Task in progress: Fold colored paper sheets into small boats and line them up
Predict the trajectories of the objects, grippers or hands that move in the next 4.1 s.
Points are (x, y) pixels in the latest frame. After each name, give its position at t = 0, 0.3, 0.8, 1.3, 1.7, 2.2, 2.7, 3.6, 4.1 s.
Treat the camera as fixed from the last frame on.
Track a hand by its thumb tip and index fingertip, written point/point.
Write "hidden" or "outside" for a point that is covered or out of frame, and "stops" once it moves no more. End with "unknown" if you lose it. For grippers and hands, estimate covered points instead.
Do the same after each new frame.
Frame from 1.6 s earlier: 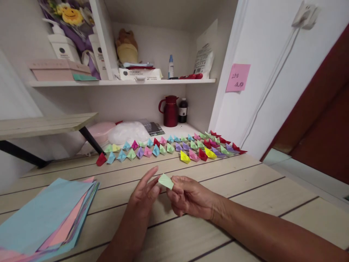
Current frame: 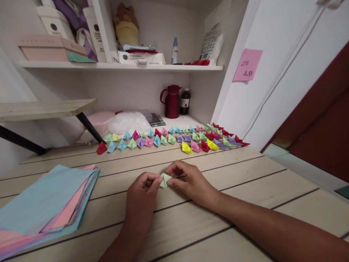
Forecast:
light green folded paper boat: (165, 180) (166, 180) (166, 182) (167, 180) (165, 182) (172, 177) (172, 182) (180, 197) (182, 204)
left hand: (163, 178)/(161, 182) (162, 180)/(163, 181) (161, 181)/(165, 182) (161, 183)/(165, 186) (158, 184)/(161, 184) (159, 180)/(160, 183) (160, 185)/(160, 178) (168, 196)/(168, 186) (173, 194)/(168, 189)
right hand: (169, 183)/(170, 179) (170, 180)/(170, 182) (170, 182)/(170, 184) (170, 183)/(168, 180) (170, 181)/(173, 183) (172, 181)/(164, 168) (174, 175)/(168, 170) (181, 196)/(180, 190) (182, 205)/(178, 192)

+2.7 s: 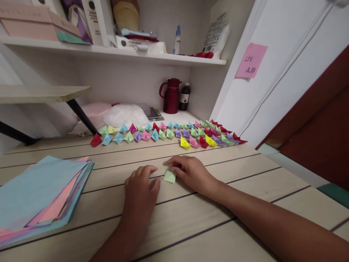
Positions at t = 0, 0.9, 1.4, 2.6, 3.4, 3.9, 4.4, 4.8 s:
light green folded paper boat: (170, 176) (178, 192) (179, 199) (172, 179) (165, 175) stops
left hand: (156, 179)/(157, 172) (165, 190)/(165, 180) (170, 188)/(165, 183) (169, 185)/(169, 181) (162, 176)/(164, 177) (160, 177)/(161, 179) (164, 179)/(165, 183) (164, 179)/(163, 183)
right hand: (172, 169)/(166, 164) (178, 190)/(177, 184) (179, 200)/(176, 186) (177, 182)/(171, 178) (171, 172)/(170, 175) (170, 179)/(161, 167) (172, 178)/(171, 177) (171, 176)/(169, 176)

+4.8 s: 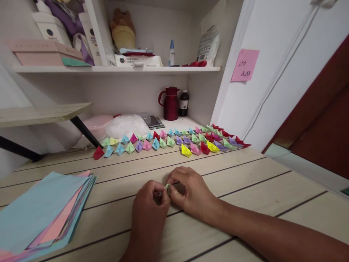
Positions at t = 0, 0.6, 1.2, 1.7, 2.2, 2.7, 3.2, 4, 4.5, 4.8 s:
light green folded paper boat: (167, 188) (167, 185) (166, 187) (164, 189) (163, 191) (164, 189) (168, 181) (165, 184) (166, 187) (167, 187)
left hand: (165, 192)/(165, 195) (163, 191)/(165, 190) (161, 188)/(164, 192) (161, 186)/(161, 188) (160, 182)/(158, 184) (155, 179)/(153, 179) (148, 179)/(146, 177) (157, 183)/(159, 177) (162, 185)/(165, 186) (162, 185)/(165, 188)
right hand: (172, 188)/(170, 188) (172, 182)/(171, 185) (171, 183)/(168, 186) (171, 183)/(169, 186) (169, 185)/(168, 188) (172, 181)/(170, 185) (174, 174)/(174, 178) (172, 180)/(172, 183) (170, 184)/(170, 186) (170, 184)/(170, 186)

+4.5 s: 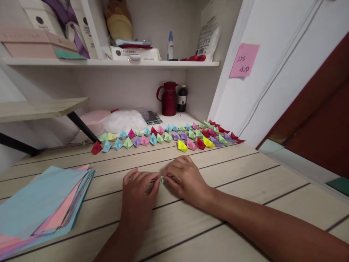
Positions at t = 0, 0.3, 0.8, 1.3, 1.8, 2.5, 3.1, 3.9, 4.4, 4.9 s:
left hand: (158, 178)/(161, 179) (158, 178)/(161, 181) (159, 181)/(161, 182) (156, 179)/(158, 179) (153, 180)/(155, 180) (158, 182)/(162, 182) (159, 181)/(162, 181) (157, 181)/(161, 183) (155, 185)/(159, 185) (149, 190)/(160, 173)
right hand: (166, 178)/(166, 179) (166, 177)/(166, 179) (169, 179)/(168, 183) (170, 176)/(169, 181) (176, 172)/(176, 179) (169, 187)/(161, 178) (172, 186)/(159, 176) (171, 184)/(163, 181) (169, 181)/(161, 180) (174, 178)/(167, 179)

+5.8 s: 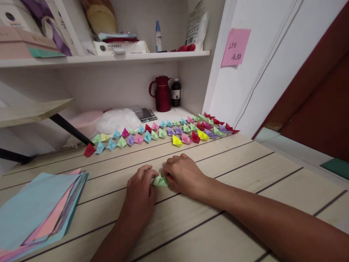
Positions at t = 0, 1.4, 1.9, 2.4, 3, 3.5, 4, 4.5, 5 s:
light green folded paper boat: (160, 181) (160, 181) (164, 182) (161, 185) (161, 182) (166, 180) (162, 181) (157, 175) (158, 171)
left hand: (148, 187)/(158, 178) (151, 191)/(159, 181) (154, 184)/(159, 184) (156, 189)/(160, 186) (158, 189)/(159, 182) (155, 187)/(162, 180) (158, 188)/(159, 182) (151, 181)/(154, 181) (151, 179)/(153, 185)
right hand: (169, 177)/(165, 179) (168, 179)/(167, 180) (169, 181)/(162, 179) (169, 181)/(164, 181) (166, 179)/(163, 180) (171, 179)/(164, 177) (165, 178)/(163, 179) (160, 183)/(162, 178) (154, 178)/(161, 172)

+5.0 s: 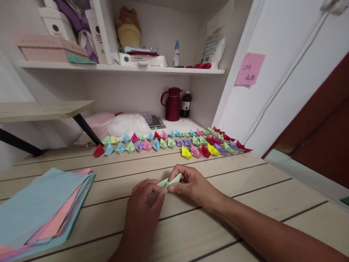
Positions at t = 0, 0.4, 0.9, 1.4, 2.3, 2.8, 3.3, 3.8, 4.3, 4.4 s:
light green folded paper boat: (170, 182) (170, 180) (168, 182) (161, 178) (168, 182) (169, 185) (163, 179) (158, 181) stops
left hand: (162, 190)/(163, 197) (163, 190)/(163, 197) (161, 182)/(153, 173) (156, 180)/(149, 172) (165, 189)/(164, 195) (172, 189)/(168, 200) (166, 184)/(165, 198) (163, 184)/(164, 198) (159, 187)/(165, 198) (161, 187)/(162, 196)
right hand: (167, 189)/(172, 184) (167, 189)/(171, 172) (166, 185)/(165, 167) (169, 182)/(166, 169) (167, 186)/(176, 195) (173, 172)/(175, 193) (161, 198)/(165, 208) (162, 196)/(162, 212) (161, 198)/(161, 214) (163, 193)/(163, 207)

